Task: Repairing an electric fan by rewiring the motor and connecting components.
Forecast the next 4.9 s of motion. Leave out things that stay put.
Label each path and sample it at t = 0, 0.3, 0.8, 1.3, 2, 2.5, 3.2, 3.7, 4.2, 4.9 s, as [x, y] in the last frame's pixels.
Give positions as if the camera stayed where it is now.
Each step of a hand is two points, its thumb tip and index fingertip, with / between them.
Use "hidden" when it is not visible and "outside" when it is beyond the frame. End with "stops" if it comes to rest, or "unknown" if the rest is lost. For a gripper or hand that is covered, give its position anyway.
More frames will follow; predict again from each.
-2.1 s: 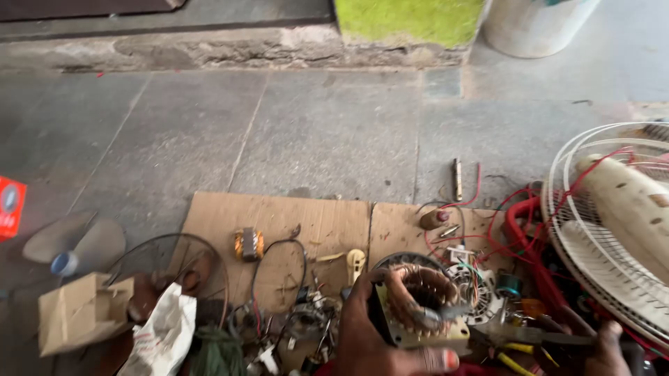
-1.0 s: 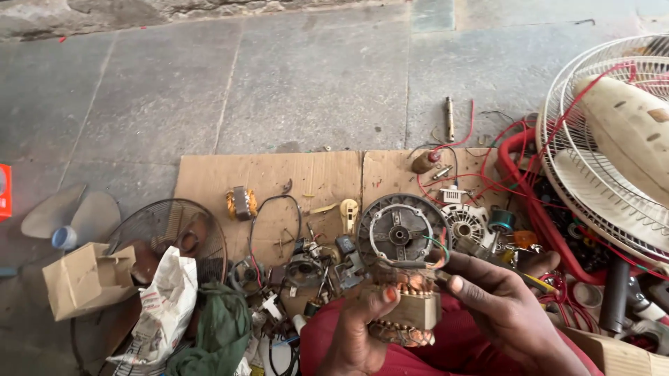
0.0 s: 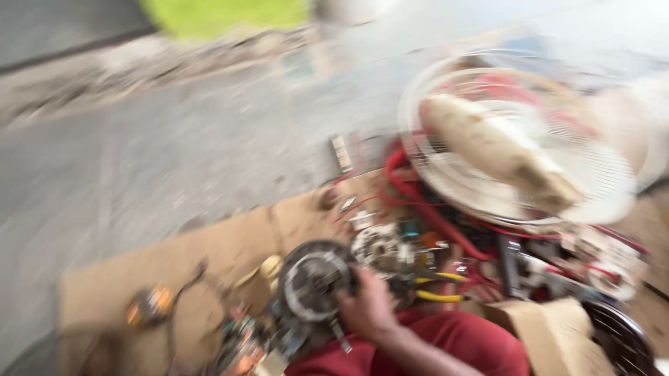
copper-wound motor stator: [307, 357] [314, 329] [324, 290] [322, 292] [315, 292] [320, 303] [302, 309] stops
large metal scissors: hidden hidden [400, 289] [400, 289] [400, 289] [400, 289] [400, 289] [400, 289] [447, 253] [454, 274]
open-frame silver motor end cover: [317, 284] [384, 265] [444, 269] [382, 234] [366, 232] stops
yellow-handled pliers: [416, 287] [416, 287] [416, 287] [416, 287] [416, 287] [416, 287] [416, 287] [416, 287] [416, 287] [406, 305]
right hand: [338, 288]/[347, 264] [397, 279]/[397, 264] [465, 285]/[465, 273] [391, 247]/[399, 240] [371, 260]/[373, 253] [373, 268]/[368, 262] [382, 276]/[379, 274] [418, 276]/[421, 266] [457, 271]/[461, 263] [417, 320]/[427, 307]

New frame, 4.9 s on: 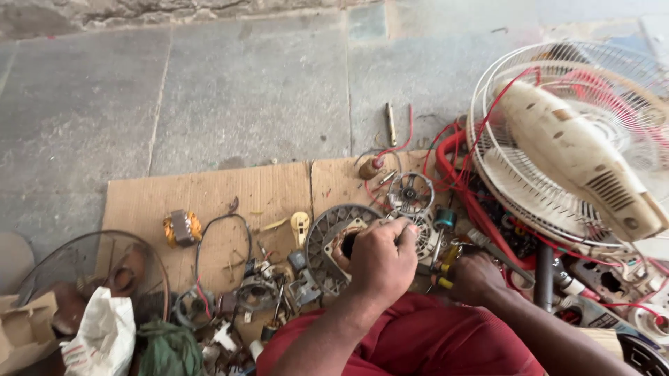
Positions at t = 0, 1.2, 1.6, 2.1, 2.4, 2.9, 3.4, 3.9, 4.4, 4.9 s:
yellow-handled pliers: [437, 274] [425, 267] [428, 279] [436, 268] [442, 268] [466, 264] [495, 232] [418, 198] [446, 196] [447, 197]
left hand: [414, 224]/[413, 225] [408, 232]/[411, 224] [410, 233]/[413, 237] [411, 229]/[414, 246] [406, 225]/[410, 243] [415, 240]/[418, 227] [395, 243]/[389, 229] [391, 242]/[392, 237] [403, 241]/[396, 231] [380, 235]/[391, 225]
right hand: [440, 290]/[453, 281] [445, 315]/[437, 305] [445, 302]/[439, 287] [458, 321]/[446, 307] [467, 327]/[442, 306] [462, 322]/[443, 293] [453, 277]/[448, 260] [398, 241]/[399, 229] [411, 234]/[409, 225] [414, 233]/[414, 236]

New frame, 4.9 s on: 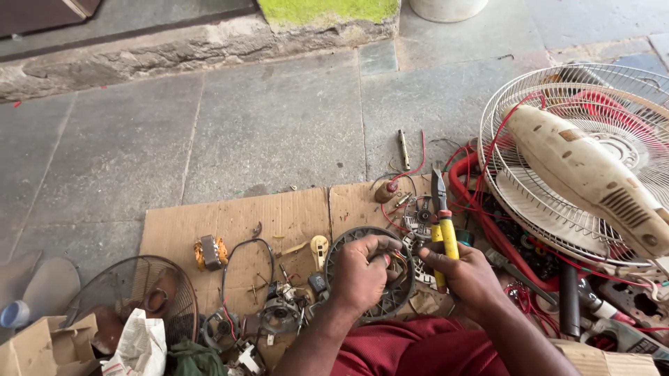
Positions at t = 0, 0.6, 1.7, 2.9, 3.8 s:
left hand: [390, 254]/[401, 245] [403, 256]/[418, 255] [400, 254]/[402, 235] [400, 258]/[401, 243] [410, 275]/[415, 263]

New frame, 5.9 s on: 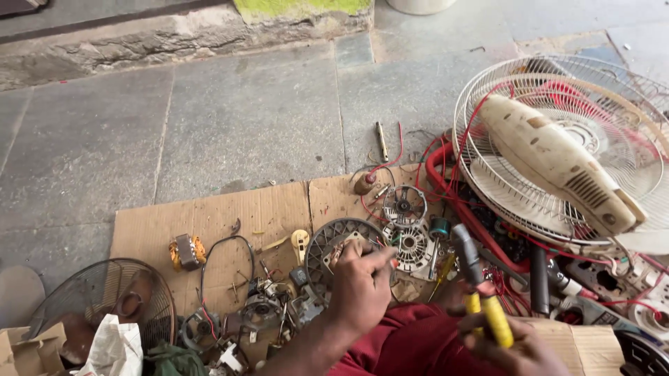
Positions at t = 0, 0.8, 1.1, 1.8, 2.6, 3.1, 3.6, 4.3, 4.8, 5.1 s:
yellow-handled pliers: [479, 287] [441, 281] [441, 270] [433, 287] [428, 282] [426, 282] [416, 290] [453, 276] [458, 284] [454, 288]
left hand: [392, 261]/[394, 248] [388, 246]/[392, 249] [399, 268]/[402, 269] [396, 252]/[402, 249] [397, 255]/[402, 254] [394, 258]/[393, 269] [399, 259]/[395, 272] [392, 263]/[393, 248] [375, 260]/[375, 254] [389, 254]/[380, 235]
right hand: outside/[469, 352] [435, 332]/[434, 304] [440, 324]/[438, 293] [431, 337]/[430, 315] [429, 323]/[424, 292] [436, 313]/[430, 290] [442, 355]/[418, 334] [464, 344]/[442, 310] [460, 351]/[445, 324] [458, 358]/[442, 333]

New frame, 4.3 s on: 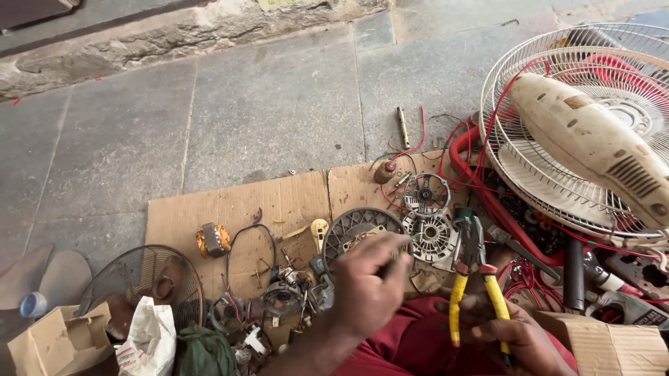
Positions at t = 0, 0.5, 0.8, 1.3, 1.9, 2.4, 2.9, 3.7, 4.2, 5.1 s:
yellow-handled pliers: [475, 267] [476, 278] [472, 283] [469, 286] [455, 284] [474, 234] [462, 211] [484, 209] [488, 208] [505, 216]
left hand: [406, 254]/[408, 239] [390, 251]/[390, 245] [404, 245]/[396, 225] [405, 256]/[407, 241] [397, 249]/[396, 243] [419, 252]/[415, 250] [413, 246]/[412, 240] [411, 247]/[409, 219] [403, 243]/[393, 224] [429, 256]/[433, 255]
right hand: [485, 337]/[462, 302] [480, 344]/[465, 316] [478, 351]/[462, 326] [463, 346]/[454, 326] [453, 344]/[447, 317] [429, 278]/[429, 273] [416, 248]/[413, 249] [418, 259]/[417, 250] [423, 247]/[424, 249] [449, 263]/[449, 256]

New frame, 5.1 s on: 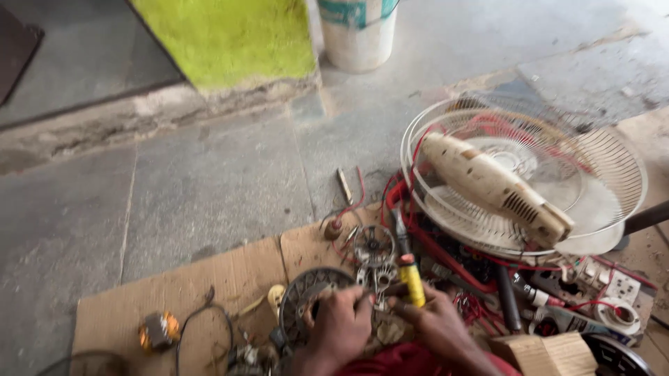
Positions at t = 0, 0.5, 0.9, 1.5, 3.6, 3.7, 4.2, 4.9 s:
yellow-handled pliers: [407, 260] [397, 322] [396, 332] [388, 336] [361, 325] stops
left hand: [370, 303]/[375, 301] [362, 296]/[368, 297] [364, 300]/[364, 309] [362, 307]/[361, 326] outside/[271, 375] outside/[267, 361] [330, 301]/[327, 278] [354, 301]/[339, 271]
right hand: [391, 306]/[390, 298] outside/[406, 369] outside/[402, 357] outside [363, 268]/[362, 266] [359, 258]/[358, 258] [353, 291]/[354, 286] [359, 291]/[363, 285]

